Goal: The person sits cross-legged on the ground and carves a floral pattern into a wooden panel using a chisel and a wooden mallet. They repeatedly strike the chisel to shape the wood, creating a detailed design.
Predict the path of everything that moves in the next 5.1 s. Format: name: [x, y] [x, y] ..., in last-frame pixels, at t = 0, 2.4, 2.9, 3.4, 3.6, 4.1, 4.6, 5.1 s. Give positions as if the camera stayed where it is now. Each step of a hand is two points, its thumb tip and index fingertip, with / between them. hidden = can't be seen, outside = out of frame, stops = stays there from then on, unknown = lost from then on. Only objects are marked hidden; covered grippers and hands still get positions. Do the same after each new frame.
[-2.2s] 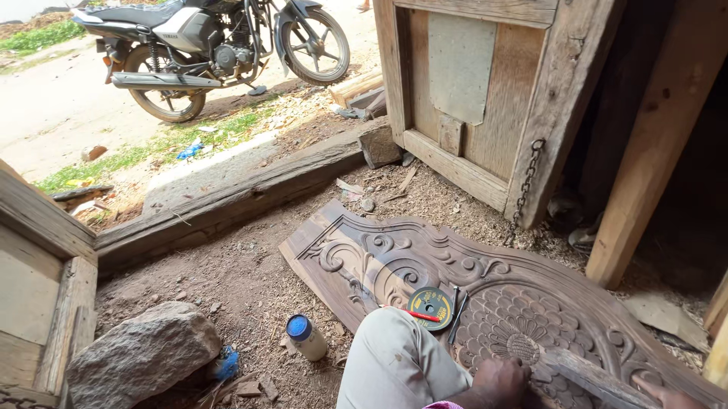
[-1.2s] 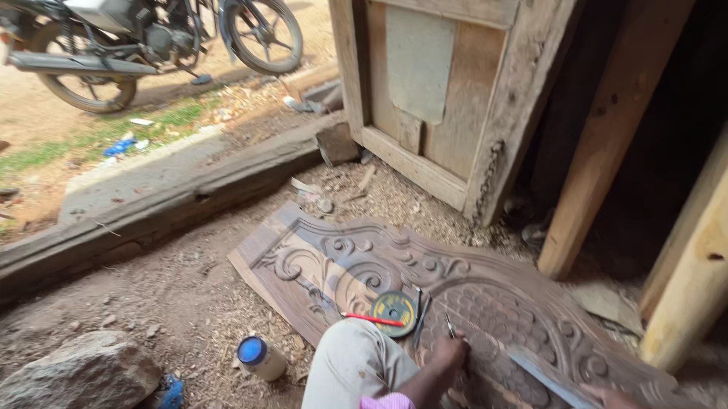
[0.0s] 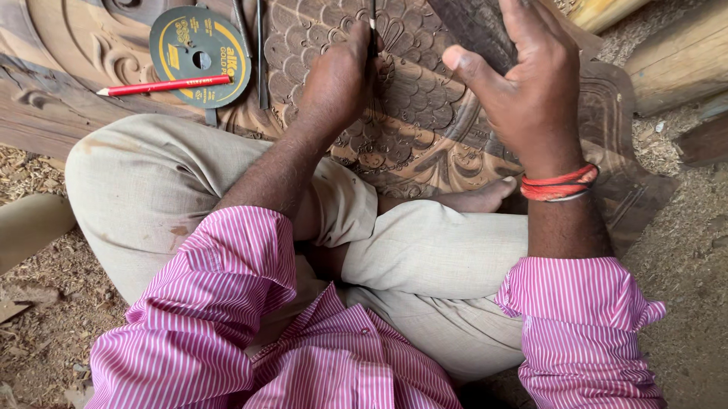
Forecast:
dark wooden mallet stick: [478, 28] hidden hidden [552, 78] [560, 76] [618, 31] [599, 11] [539, 40]
thin metal chisel: [372, 32] [383, 50] [378, 45] [360, 41] [378, 30] [412, 161] [310, 154] [333, 74]
left hand: [378, 56]/[368, 44] [383, 59]/[378, 49] [381, 55]/[374, 44] [380, 35]/[371, 40] [379, 40]/[369, 35] [403, 177]/[397, 157] [310, 155]/[316, 125] [351, 78]/[338, 58]

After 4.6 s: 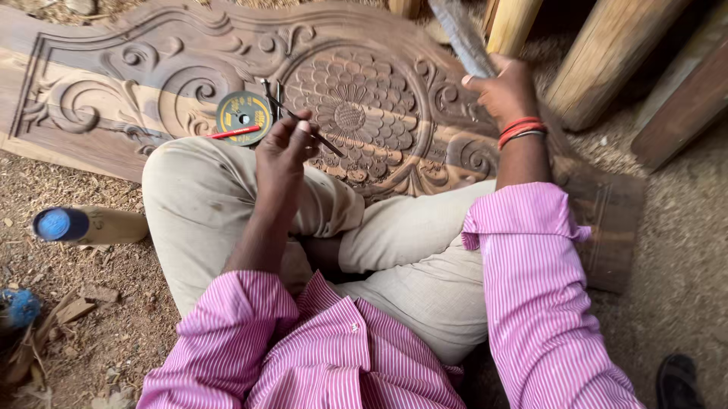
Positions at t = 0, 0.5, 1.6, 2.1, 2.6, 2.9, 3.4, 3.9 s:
dark wooden mallet stick: [472, 51] [446, 73] [435, 82] [429, 74] [362, 63] [363, 63] [377, 62] hidden
thin metal chisel: [305, 127] [320, 92] [338, 88] [344, 94] stops
left hand: [304, 125]/[309, 113] [329, 92]/[323, 85] [346, 98]/[337, 91] [346, 99]/[337, 90] [345, 105]/[336, 93] [347, 103]/[337, 95] [345, 108]/[338, 96] [348, 109]/[339, 95]
right hand: [466, 81]/[478, 57] [443, 101]/[461, 76] [428, 103]/[445, 83] [422, 91]/[437, 56] [363, 70]/[364, 56] [363, 67]/[372, 61] [370, 69]/[379, 66] [368, 71]/[379, 66]

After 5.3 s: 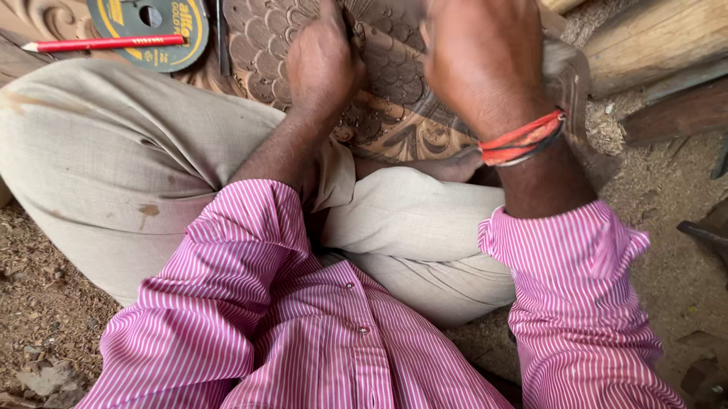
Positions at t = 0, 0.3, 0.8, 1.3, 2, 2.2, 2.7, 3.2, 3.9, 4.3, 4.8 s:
dark wooden mallet stick: hidden hidden [413, 23] [418, 19] [455, 35] [465, 51] [486, 87] [541, 89] [467, 81] [490, 86] [470, 90]
thin metal chisel: [347, 20] [347, 21] [348, 23] [354, 25] [361, 29] [360, 26] [367, 40] [380, 48] [375, 48] hidden hidden
left hand: [335, 41]/[333, 13] [342, 38]/[333, 11] [343, 37]/[333, 14] [348, 44]/[346, 21] [349, 43]/[349, 30] [350, 47]/[352, 29] [370, 39]/[363, 27] [379, 51]/[376, 38] [373, 54]/[368, 45] [374, 54]/[374, 47] [372, 65]/[375, 49]
right hand: [449, 19]/[433, 8] [429, 16]/[432, 7] [457, 40]/[433, 18] [437, 52]/[432, 18] [469, 75]/[439, 7] [450, 61]/[442, 1] [467, 115]/[499, 45] [514, 93]/[535, 57] [454, 100]/[481, 55] [469, 102]/[498, 72] [464, 119]/[492, 72]

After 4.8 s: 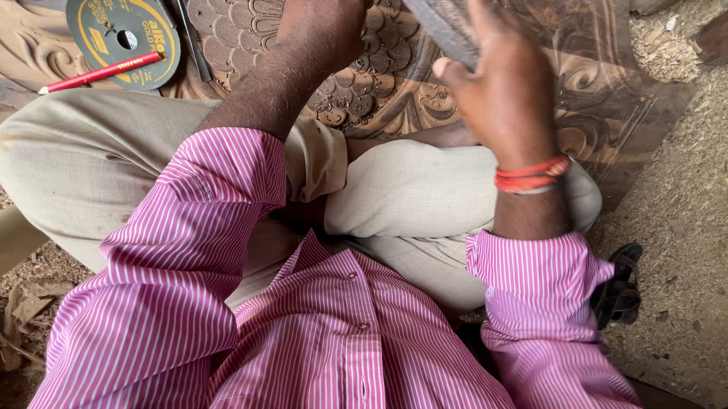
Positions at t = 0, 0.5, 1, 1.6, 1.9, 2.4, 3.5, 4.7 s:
dark wooden mallet stick: [449, 28] [507, 29] [468, 26] [485, 27] [460, 36] [464, 42] [434, 77] [468, 79]
left hand: [353, 26]/[352, 7] [358, 22]/[350, 19] [360, 29]/[352, 24] [362, 32]/[356, 27] [362, 31]/[357, 26] [368, 36]/[363, 31] [368, 46]/[366, 41] [368, 63]/[367, 59]
right hand: [449, 65]/outside [473, 46]/outside [445, 49]/outside [455, 43]/outside [440, 59]/outside [437, 77]/[493, 1] [422, 116]/[476, 50] [398, 128]/[467, 104]

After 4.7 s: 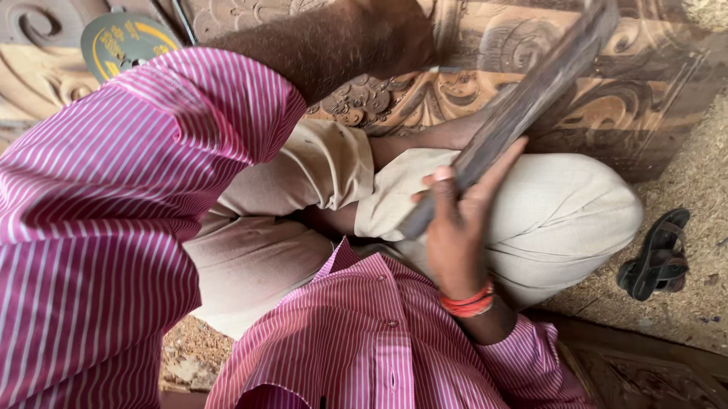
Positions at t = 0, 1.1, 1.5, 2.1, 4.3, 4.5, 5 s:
dark wooden mallet stick: [514, 119] [490, 144] [479, 137] [458, 151] outside [535, 17] [552, 33]
thin metal chisel: hidden hidden outside [286, 18] [276, 63] [296, 73] [297, 47]
left hand: [397, 82]/[396, 76] [392, 87]/[377, 78] [345, 11]/[343, 2] [290, 16]/outside [298, 75]/[278, 60] [308, 78]/[289, 62] [309, 62]/[287, 45]
right hand: [438, 174]/[511, 140] [438, 188]/[499, 151] [449, 178]/[494, 137] [442, 170]/[449, 146] [556, 164]/[510, 130] [491, 117]/[508, 89] [483, 96]/[512, 68]

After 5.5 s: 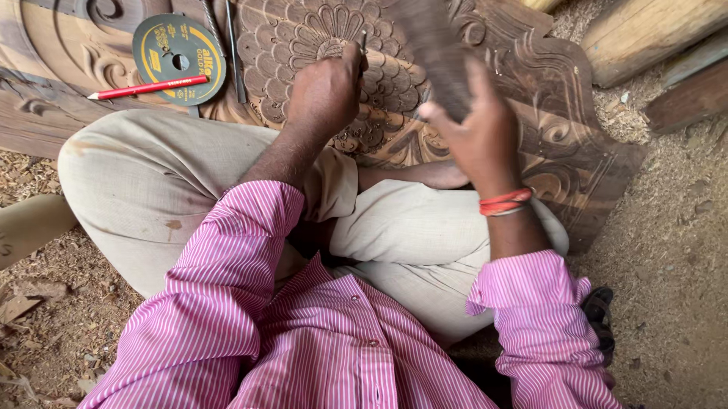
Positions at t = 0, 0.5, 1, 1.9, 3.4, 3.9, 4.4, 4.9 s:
dark wooden mallet stick: [444, 66] [454, 73] [442, 64] [450, 63] [417, 41] [442, 31] [447, 20] [487, 26]
thin metal chisel: [362, 55] [343, 51] [356, 61] [307, 51] [267, 54] [282, 57] [297, 59] [311, 61]
left hand: [358, 79]/[347, 67] [351, 67]/[338, 56] [357, 75]/[347, 71] [325, 62]/[311, 48] [293, 47]/[277, 40] unknown
right hand: [425, 110]/[462, 59] [422, 102]/[481, 40] [417, 103]/[468, 35] [429, 100]/[475, 41] [408, 106]/[438, 59] [429, 94]/[452, 48] [429, 85]/[449, 52] [466, 77]/[489, 52]

